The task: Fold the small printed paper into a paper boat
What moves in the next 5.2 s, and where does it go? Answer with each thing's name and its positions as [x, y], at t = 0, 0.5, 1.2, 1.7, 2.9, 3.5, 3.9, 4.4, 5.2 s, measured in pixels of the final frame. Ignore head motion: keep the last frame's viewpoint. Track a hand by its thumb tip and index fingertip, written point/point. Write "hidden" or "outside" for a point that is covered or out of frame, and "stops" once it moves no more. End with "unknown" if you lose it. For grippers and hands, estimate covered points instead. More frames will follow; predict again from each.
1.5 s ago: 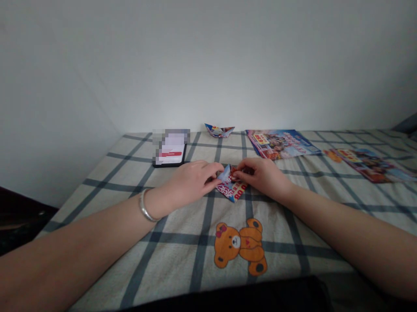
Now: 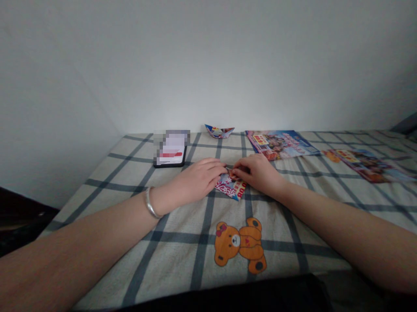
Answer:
left hand: [221, 178]/[227, 174] [221, 182]/[227, 175] [222, 182]/[229, 173] [223, 184]/[226, 174] [221, 186]/[225, 179] [219, 185]/[226, 178] [219, 186]/[223, 179] stops
right hand: [233, 172]/[234, 174] [233, 184]/[233, 174] [232, 183]/[228, 176] [232, 184]/[231, 181] [235, 182]/[230, 183] [238, 176]/[231, 178] [239, 177]/[236, 178] [240, 179]/[235, 179] [245, 176]/[244, 179]

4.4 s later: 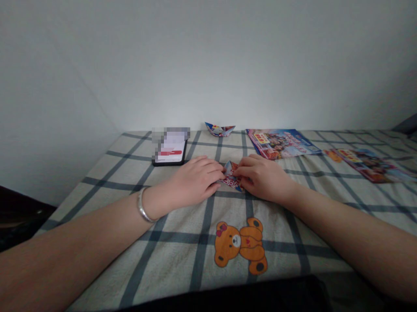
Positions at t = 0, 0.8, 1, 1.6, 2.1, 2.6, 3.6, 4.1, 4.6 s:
small folded printed paper: [231, 177] [232, 177] [233, 177] [233, 176] [234, 176] [233, 175] [234, 175] [232, 179] [223, 180]
left hand: [220, 185]/[223, 179] [217, 185]/[220, 179] [217, 185]/[220, 178] [216, 184]/[216, 180] [215, 185]/[219, 177] [212, 185]/[217, 179] [213, 186]/[216, 181] [216, 187]/[218, 187] [214, 179]/[217, 169]
right hand: [240, 178]/[235, 178] [245, 175]/[244, 178] [246, 172]/[243, 177] [247, 173]/[244, 177] [250, 172]/[247, 176] [254, 170]/[247, 175] [255, 169]/[252, 176] [247, 174]/[241, 174] [237, 186]/[228, 175]

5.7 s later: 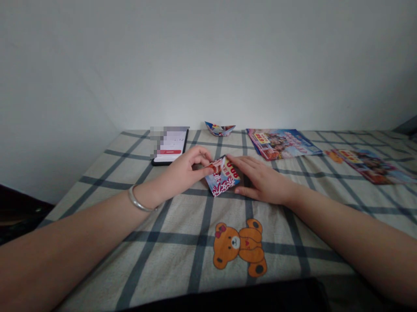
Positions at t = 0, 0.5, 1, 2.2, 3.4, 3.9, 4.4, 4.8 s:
small folded printed paper: [222, 176] [228, 173] [225, 185] [229, 181] [229, 179] stops
left hand: [214, 169]/[211, 161] [214, 171]/[218, 172] [210, 178]/[221, 181] [218, 186]/[221, 188] [220, 189]/[218, 192] [219, 187]/[216, 189] stops
right hand: [234, 193]/[226, 158] [240, 180]/[226, 173] [238, 195]/[223, 185] [236, 193]/[234, 191] [238, 182]/[242, 185] [238, 181]/[246, 183] [238, 179]/[247, 182] [238, 178]/[245, 181]

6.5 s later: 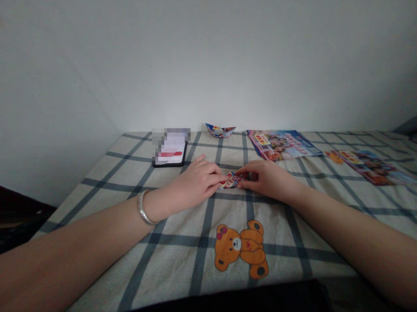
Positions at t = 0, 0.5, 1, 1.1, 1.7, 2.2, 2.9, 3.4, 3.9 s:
left hand: [220, 183]/[228, 181] [223, 184]/[233, 179] [224, 184]/[233, 180] [224, 184]/[233, 182] [223, 190]/[231, 186] [218, 198]/[232, 187] [217, 199]/[226, 190] [213, 196]/[217, 192] [213, 199]/[219, 189]
right hand: [238, 185]/[235, 176] [237, 184]/[233, 175] [237, 183]/[235, 175] [238, 183]/[235, 176] [238, 184]/[234, 177] [238, 188]/[232, 187] [243, 189]/[237, 191] [244, 190]/[239, 193] [249, 190]/[242, 192]

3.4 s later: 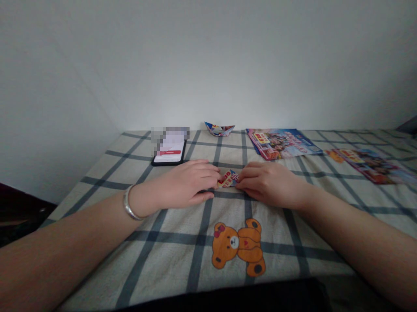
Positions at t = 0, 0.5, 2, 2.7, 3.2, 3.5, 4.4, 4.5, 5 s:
right hand: [244, 188]/[239, 192] [248, 189]/[241, 191] [253, 190]/[249, 191] [257, 189]/[253, 192] [256, 187]/[255, 191] [241, 187]/[242, 181] [239, 186]/[238, 181] stops

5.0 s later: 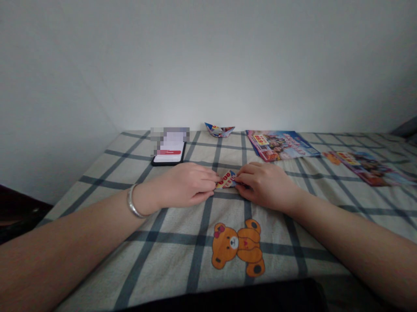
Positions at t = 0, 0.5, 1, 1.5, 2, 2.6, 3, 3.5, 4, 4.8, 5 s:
small folded printed paper: [228, 179] [231, 175] [227, 169] [227, 170] [231, 171] [233, 178] [232, 180] stops
left hand: [214, 193]/[216, 193] [214, 192]/[229, 176] [217, 192]/[233, 172] [217, 192]/[231, 176] [216, 191]/[230, 176] [215, 192]/[229, 186] [215, 191]/[227, 189] [214, 192]/[226, 189] [215, 193]/[229, 184] [216, 190]/[234, 177] [218, 189]/[232, 173]
right hand: [238, 186]/[237, 184] [242, 180]/[238, 178] [240, 178]/[235, 173] [240, 178]/[232, 165] [241, 177]/[235, 165] [245, 176]/[233, 171] [246, 176]/[234, 176] [241, 175]/[236, 176] [237, 183]/[232, 175] [231, 191]/[228, 172] [231, 193]/[227, 172]

